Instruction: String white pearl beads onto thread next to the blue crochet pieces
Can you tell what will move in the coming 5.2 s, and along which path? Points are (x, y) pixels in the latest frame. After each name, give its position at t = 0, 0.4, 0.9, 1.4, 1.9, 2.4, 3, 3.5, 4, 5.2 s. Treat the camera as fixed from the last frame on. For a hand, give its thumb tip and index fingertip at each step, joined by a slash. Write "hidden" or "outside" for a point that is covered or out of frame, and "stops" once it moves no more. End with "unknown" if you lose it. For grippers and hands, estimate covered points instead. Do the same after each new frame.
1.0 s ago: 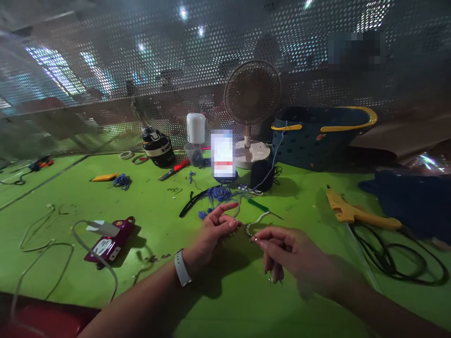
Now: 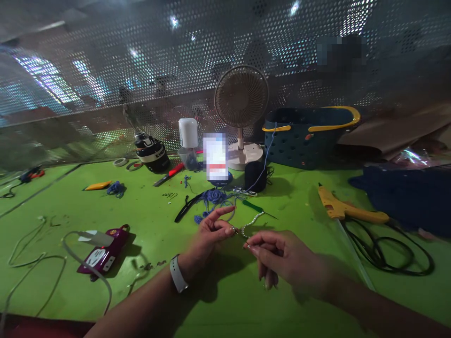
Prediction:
white pearl bead: hidden hidden hidden hidden hidden hidden hidden (226, 219) (240, 225) (230, 237)
left hand: (233, 230)/(232, 209) (239, 235)/(232, 208) (249, 243)/(248, 242) (251, 248)/(256, 250) (245, 242)/(250, 243) (222, 239)/(236, 235) (198, 244)/(204, 248) (228, 216)/(226, 222) (239, 222)/(238, 224) (217, 212)/(238, 208)
right hand: (247, 249)/(244, 254) (246, 242)/(242, 247) (244, 246)/(238, 237) (252, 245)/(244, 246) (302, 177)/(298, 188) (289, 187)/(286, 193) (282, 192)/(281, 200) (254, 227)/(252, 235) (247, 237)/(245, 243) (243, 248)/(241, 257)

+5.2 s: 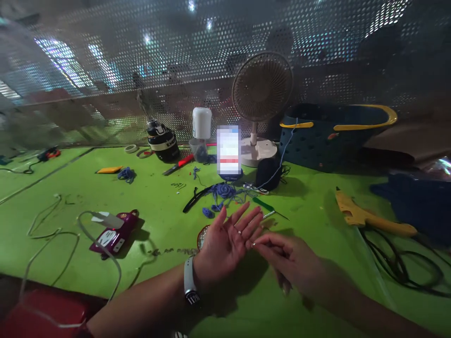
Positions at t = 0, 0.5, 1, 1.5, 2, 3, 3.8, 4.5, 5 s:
thread strung with white pearl beads: (266, 217) (264, 216) (266, 214) (262, 217) (260, 218) (262, 218) (261, 220) (273, 223) (262, 223)
left hand: (228, 207)/(250, 204) (225, 205)/(250, 203) (226, 205)/(254, 207) (228, 206)/(260, 212) (229, 207)/(261, 214) (261, 234)/(269, 235) (257, 241)/(268, 240) (256, 240)/(259, 239) (254, 247)/(261, 240)
right hand: (255, 246)/(251, 254) (254, 247)/(246, 245) (255, 246)/(247, 248) (257, 249)/(248, 246) (256, 249)/(250, 250) (257, 233)/(250, 228) (286, 210)/(281, 219) (349, 193)/(342, 206) (276, 213)/(276, 219)

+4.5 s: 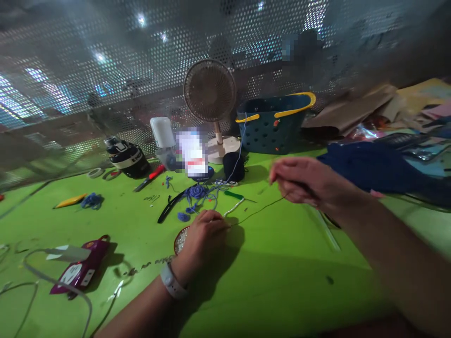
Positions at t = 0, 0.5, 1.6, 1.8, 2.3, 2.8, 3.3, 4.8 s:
thread strung with white pearl beads: (234, 208) (233, 212) (225, 222) (223, 223) (223, 221) (222, 225) (223, 214) (224, 216)
left hand: (229, 229)/(233, 228) (227, 236)/(234, 228) (184, 239)/(189, 234) (180, 241)/(186, 240) (188, 238)/(188, 242) (206, 205)/(204, 215) (211, 210)/(213, 216) (271, 323)/(289, 283)
right hand: (275, 165)/(273, 177) (244, 199)/(245, 206) (265, 191)/(259, 198) (257, 197)/(252, 203) (246, 209)/(245, 215) (231, 211)/(227, 220) (224, 221)/(224, 230) (240, 192)/(238, 199)

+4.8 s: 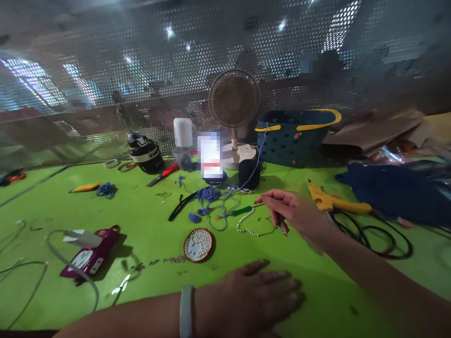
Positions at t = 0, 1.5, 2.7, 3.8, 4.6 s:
left hand: outside/(309, 306) (208, 231)/(207, 229) (201, 209)/(205, 210) (207, 208)/(206, 210) (207, 205)/(203, 210)
right hand: (260, 200)/(256, 207) (256, 208)/(255, 215) (251, 217)/(249, 223) (249, 220)/(247, 227) (247, 220)/(247, 228)

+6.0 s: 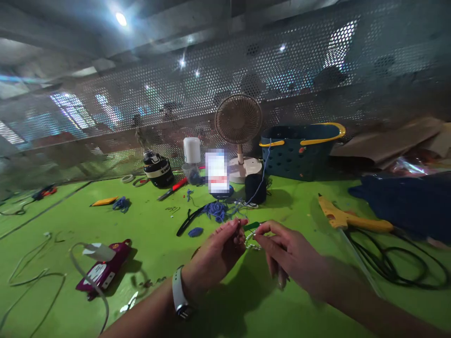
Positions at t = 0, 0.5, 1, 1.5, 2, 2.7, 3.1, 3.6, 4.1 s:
thread strung with white pearl beads: (249, 241) (250, 243) (250, 241) (250, 242) (250, 243) (257, 241) (258, 233) (257, 235) (253, 243)
white pearl bead: (240, 223) (240, 229) (241, 232) (242, 234) hidden hidden hidden hidden hidden
left hand: (239, 222)/(244, 222) (239, 231)/(240, 229) (239, 232)/(239, 231) (238, 233)/(239, 233) (249, 239)/(248, 240) (258, 250)/(260, 252) (258, 248)/(259, 250) (255, 256)/(257, 255) (208, 260)/(211, 258)
right hand: (255, 238)/(253, 242) (253, 242)/(253, 247) (254, 242)/(253, 248) (254, 242)/(254, 249) (254, 240)/(243, 237) (261, 234)/(256, 237) (316, 174)/(311, 184) (310, 176)/(307, 182) (296, 183)/(294, 192)

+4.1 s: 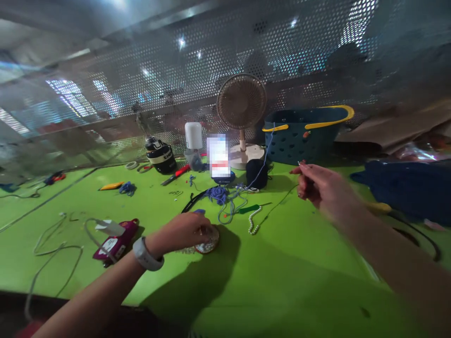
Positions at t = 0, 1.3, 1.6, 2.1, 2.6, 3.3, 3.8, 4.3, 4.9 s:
white pearl bead: hidden (233, 208) (243, 202) (237, 201) (237, 207) (241, 211) (241, 211) (242, 212) (246, 217)
left hand: (209, 236)/(212, 235) (233, 211)/(231, 204) (240, 206)/(241, 197) (235, 204)/(237, 201) (238, 205)/(238, 210) (241, 210)/(241, 215) (243, 210)/(240, 217) (242, 211)/(240, 215) (245, 216)/(242, 216)
right hand: (296, 165)/(293, 173) (268, 191)/(267, 199) (252, 211)/(252, 221) (249, 214)/(247, 219) (251, 216)/(251, 222) (249, 222)/(248, 228) (248, 223)/(248, 229) (248, 222)/(248, 229) (246, 219)/(248, 229)

